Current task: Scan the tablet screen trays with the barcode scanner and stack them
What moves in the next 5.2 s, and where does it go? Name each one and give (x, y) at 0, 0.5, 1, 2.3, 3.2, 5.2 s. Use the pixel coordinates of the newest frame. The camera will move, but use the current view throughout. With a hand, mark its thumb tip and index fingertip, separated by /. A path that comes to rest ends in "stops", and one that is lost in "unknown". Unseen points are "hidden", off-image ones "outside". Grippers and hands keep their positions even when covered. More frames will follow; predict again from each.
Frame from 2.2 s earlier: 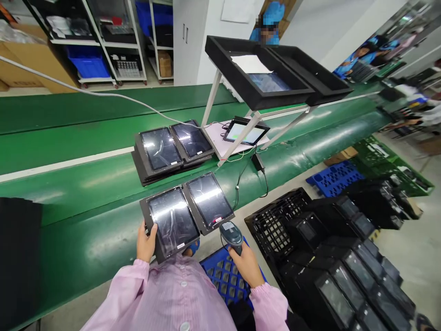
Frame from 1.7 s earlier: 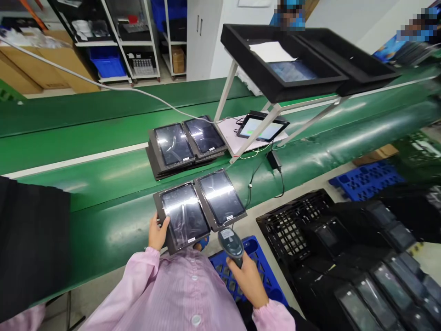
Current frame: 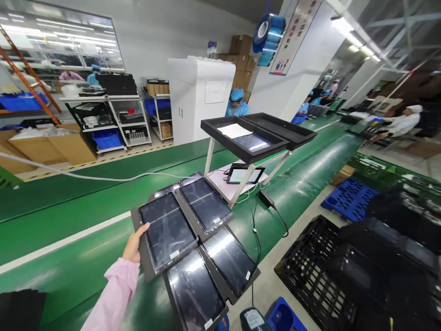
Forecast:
handheld barcode scanner: hidden (273, 325) (276, 296) (282, 299) (283, 302) hidden
black foam tray with two screens: (185, 217) (188, 205) (191, 195) stops

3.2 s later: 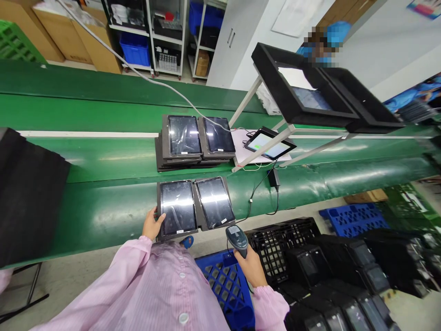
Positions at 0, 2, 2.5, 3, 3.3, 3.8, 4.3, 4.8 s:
handheld barcode scanner: (238, 240) hidden hidden hidden (225, 235) (227, 236) (191, 250) (187, 249)
black foam tray with two screens: (196, 206) (187, 205) (164, 137) (198, 126) (203, 131) stops
left hand: (164, 213)/(159, 206) (155, 200)/(154, 198) (126, 134)/(127, 135) (171, 118)/(165, 117) (159, 169)/(155, 166) (168, 215)/(165, 213) stops

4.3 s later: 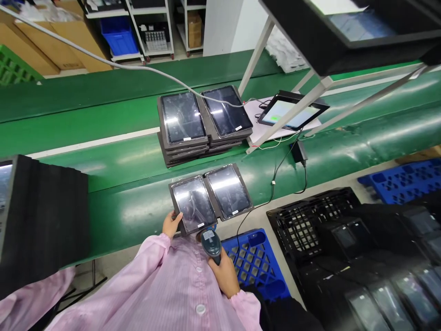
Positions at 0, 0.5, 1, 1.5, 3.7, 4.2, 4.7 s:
handheld barcode scanner: (212, 245) (208, 245) (210, 246) (236, 249) (246, 230) (207, 243) (204, 243)
black foam tray with two screens: (211, 198) (210, 197) (210, 198) (207, 198) (205, 110) stops
right hand: (212, 258)/(211, 249) (207, 257)/(207, 247) (208, 258)/(209, 249) (230, 258)/(231, 255) (242, 238)/(243, 238) (207, 254)/(208, 248) (204, 254)/(204, 248)

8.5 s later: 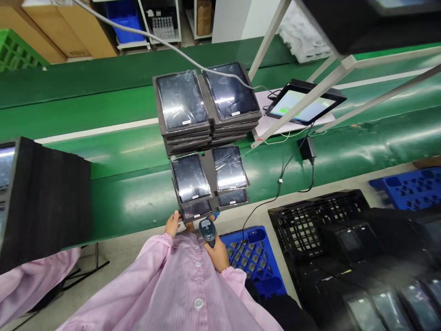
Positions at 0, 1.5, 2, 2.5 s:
handheld barcode scanner: (207, 231) (251, 205) (264, 166) (268, 169)
black foam tray with two screens: (209, 174) (209, 174) (208, 174) (211, 183)
left hand: (176, 209)/(180, 213) (174, 202)/(175, 201) (180, 193)/(178, 194) (182, 201)/(177, 202)
right hand: (207, 241)/(208, 236) (246, 212)/(248, 210) (263, 170)/(268, 168) (240, 176)/(239, 174)

